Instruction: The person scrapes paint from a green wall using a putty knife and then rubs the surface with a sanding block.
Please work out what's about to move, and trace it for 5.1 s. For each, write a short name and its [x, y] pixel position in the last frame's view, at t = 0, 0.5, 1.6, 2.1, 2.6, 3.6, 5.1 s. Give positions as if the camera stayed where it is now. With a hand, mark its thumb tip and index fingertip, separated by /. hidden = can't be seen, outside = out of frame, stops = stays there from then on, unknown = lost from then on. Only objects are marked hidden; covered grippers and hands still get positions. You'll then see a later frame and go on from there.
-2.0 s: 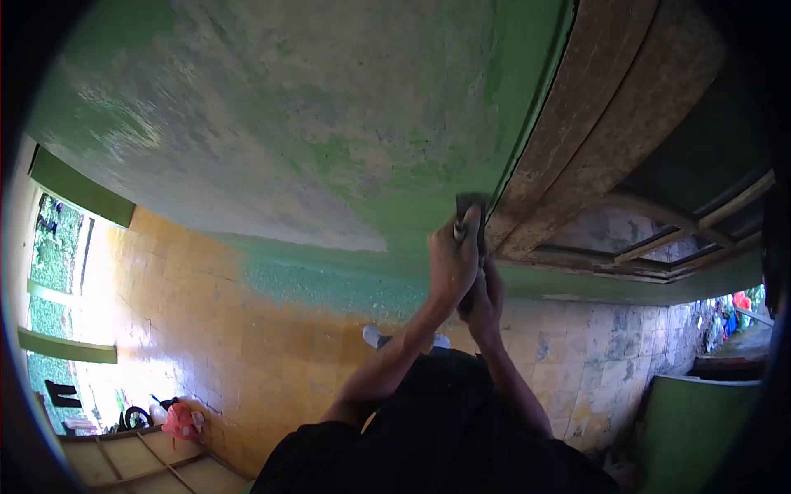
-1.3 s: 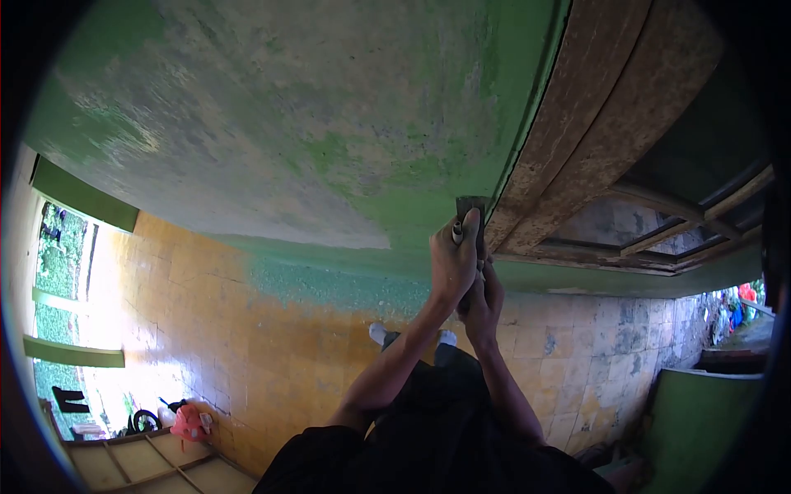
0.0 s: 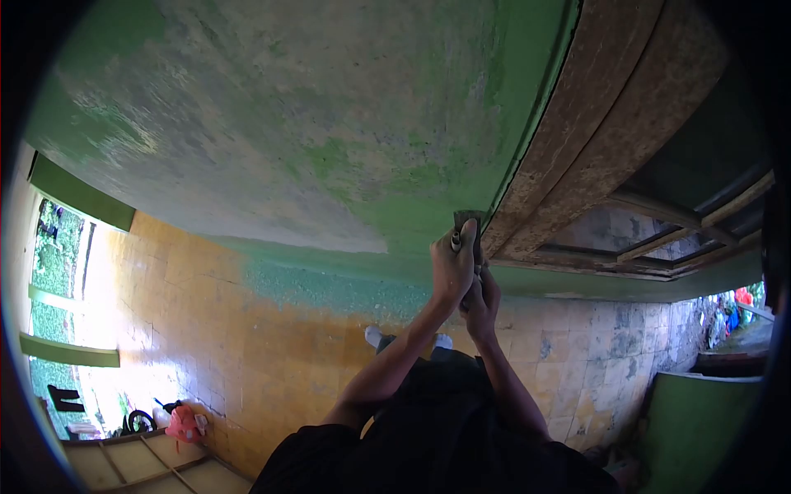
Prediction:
putty knife with dark handle: [475, 257] [484, 236] [487, 265] [529, 231] [559, 224] [474, 227] [455, 314]
left hand: [469, 223]/[472, 252] [476, 196]/[479, 233] [470, 212]/[489, 251] [502, 200]/[527, 219] [513, 212]/[532, 219] [449, 200]/[470, 237] [449, 300]/[445, 323]
right hand: [472, 277]/[461, 270] [481, 257]/[469, 251] [497, 296]/[488, 280] [531, 277]/[535, 233] [582, 255]/[576, 213] [496, 251]/[492, 223] [462, 340]/[461, 329]

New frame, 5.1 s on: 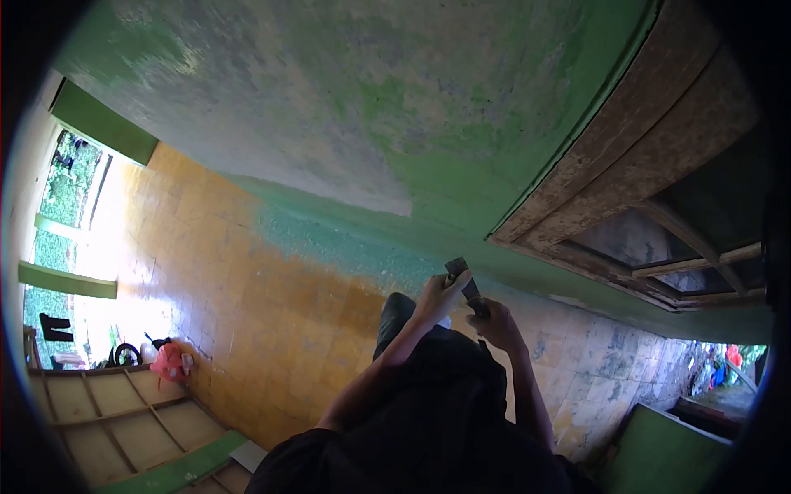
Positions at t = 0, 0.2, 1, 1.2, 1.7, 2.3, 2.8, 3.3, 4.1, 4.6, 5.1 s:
putty knife with dark handle: [470, 289] [449, 256] [503, 237] [503, 235] [516, 223] [518, 223] [507, 233] [514, 224] [506, 234] [523, 214] [511, 232]
left hand: [467, 272]/[458, 296] [448, 239]/[449, 254] [508, 211]/[502, 233] [509, 204]/[505, 232] [515, 196]/[512, 232] [519, 190]/[515, 229] [512, 205]/[508, 236] [517, 196]/[511, 232] [512, 198]/[507, 235] [525, 182]/[520, 224] [522, 192]/[517, 229]
right hand: [470, 317]/[472, 306] [447, 287]/[447, 282] [477, 243]/[488, 233] [479, 236]/[493, 226] [484, 241]/[493, 235] [487, 243]/[492, 239] [482, 252]/[488, 249] [485, 244]/[495, 233] [481, 244]/[492, 234] [490, 233]/[501, 224] [506, 252]/[490, 251]

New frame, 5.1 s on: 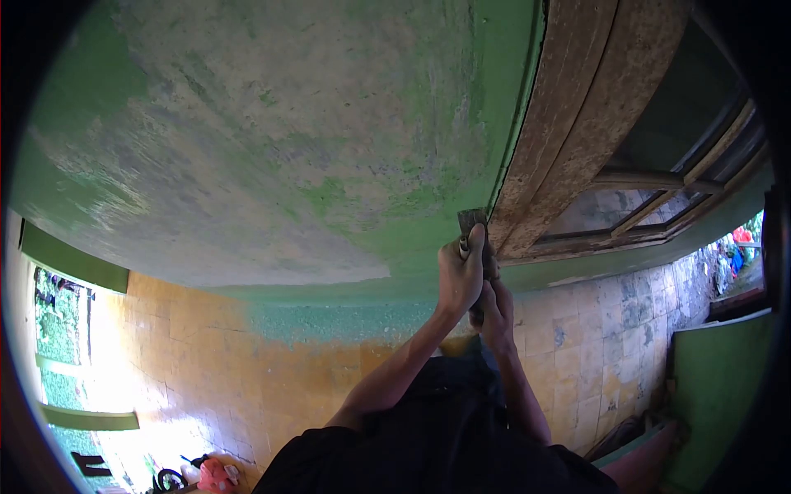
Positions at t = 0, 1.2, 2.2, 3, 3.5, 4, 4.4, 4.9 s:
putty knife with dark handle: [483, 263] [483, 267] [488, 260] [491, 244] [489, 252] [486, 259] stops
left hand: [479, 226]/[487, 259] [474, 229]/[484, 262] [479, 224]/[488, 259] [482, 210]/[493, 248] [481, 205]/[490, 244] [478, 217]/[488, 254] stops
right hand: [486, 282]/[471, 286] [486, 280]/[475, 295] [491, 279]/[474, 290] [495, 263]/[478, 279] [495, 269]/[475, 276] [489, 275]/[473, 287] [495, 265]/[481, 281] [497, 268]/[482, 286]

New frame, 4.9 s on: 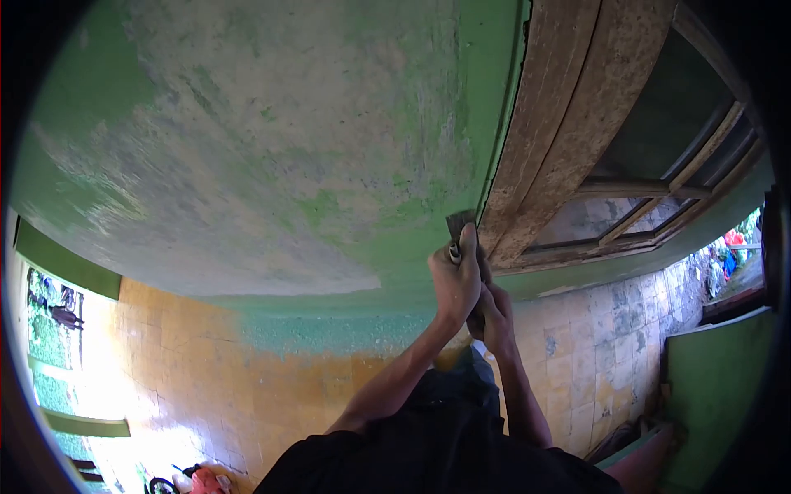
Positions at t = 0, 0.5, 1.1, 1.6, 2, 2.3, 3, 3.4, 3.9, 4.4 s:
putty knife with dark handle: [478, 267] [480, 260] [477, 267] [477, 260] [483, 245] [480, 257] [474, 272] [473, 273] [474, 273] [480, 263]
left hand: [470, 224]/[478, 261] [468, 214]/[479, 253] [468, 224]/[478, 262] [466, 222]/[477, 258] [470, 205]/[480, 244] [472, 222]/[479, 256] [466, 237]/[473, 270] [464, 239]/[471, 270] [466, 238]/[473, 269] [472, 229]/[481, 264]
right hand: [484, 276]/[470, 294] [485, 276]/[469, 291] [482, 280]/[467, 298] [481, 277]/[462, 285] [484, 267]/[466, 245] [480, 273]/[462, 262] [477, 285]/[465, 301] [475, 284]/[464, 300] [475, 284]/[466, 298] [484, 280]/[471, 291]

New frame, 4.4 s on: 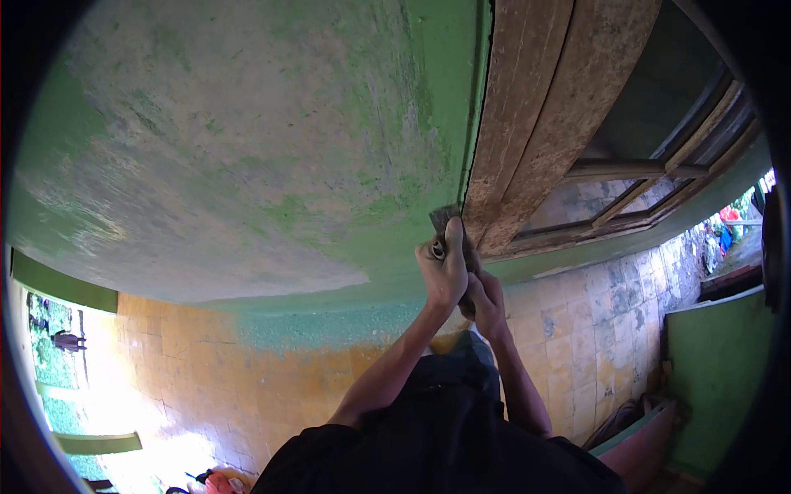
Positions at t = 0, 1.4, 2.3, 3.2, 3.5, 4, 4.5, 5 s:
putty knife with dark handle: [465, 257] [449, 270] [459, 238] [499, 358] [455, 314] [407, 286] [381, 275] [373, 279]
left hand: [454, 222]/[465, 258] [439, 226]/[450, 263] [441, 188]/[457, 237] [410, 373]/[407, 365] [416, 337]/[410, 318] [380, 251]/[407, 239] [360, 242]/[384, 257] [359, 240]/[380, 262]
right hand: [470, 274]/[457, 286] [455, 280]/[441, 293] [465, 256]/[451, 277] [499, 363]/[503, 360] [460, 332]/[460, 312] [421, 304]/[406, 273] [382, 284]/[381, 264] [375, 283]/[375, 255]

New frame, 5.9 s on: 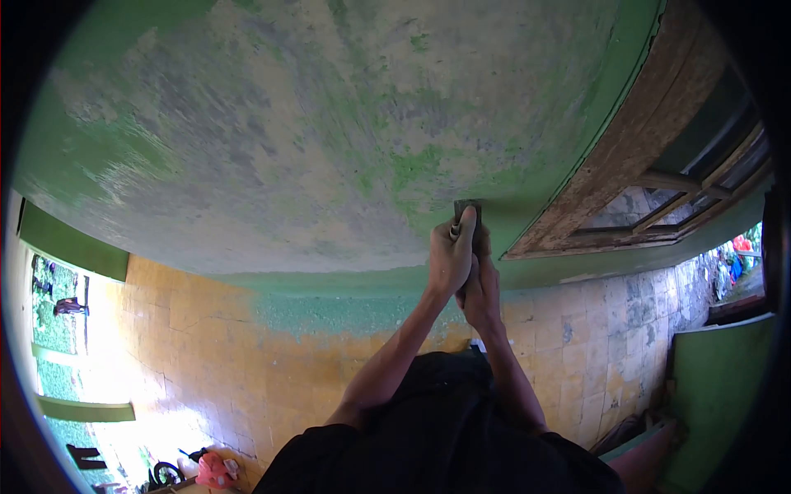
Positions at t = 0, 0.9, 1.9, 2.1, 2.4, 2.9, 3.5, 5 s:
putty knife with dark handle: [473, 247] [486, 233] [487, 233] [490, 239] [504, 240] [509, 246] [527, 256] [538, 231]
left hand: [469, 206]/[481, 234] [482, 195]/[494, 228] [481, 192]/[493, 224] [485, 191]/[494, 222] [503, 191]/[509, 223] [505, 200]/[515, 234] [522, 197]/[535, 228] [532, 182]/[546, 220]
right hand: [472, 251]/[473, 228] [483, 237]/[483, 212] [483, 239]/[482, 210] [488, 243]/[484, 215] [504, 239]/[503, 210] [512, 251]/[504, 225] [524, 277]/[531, 236] [527, 258]/[523, 235]

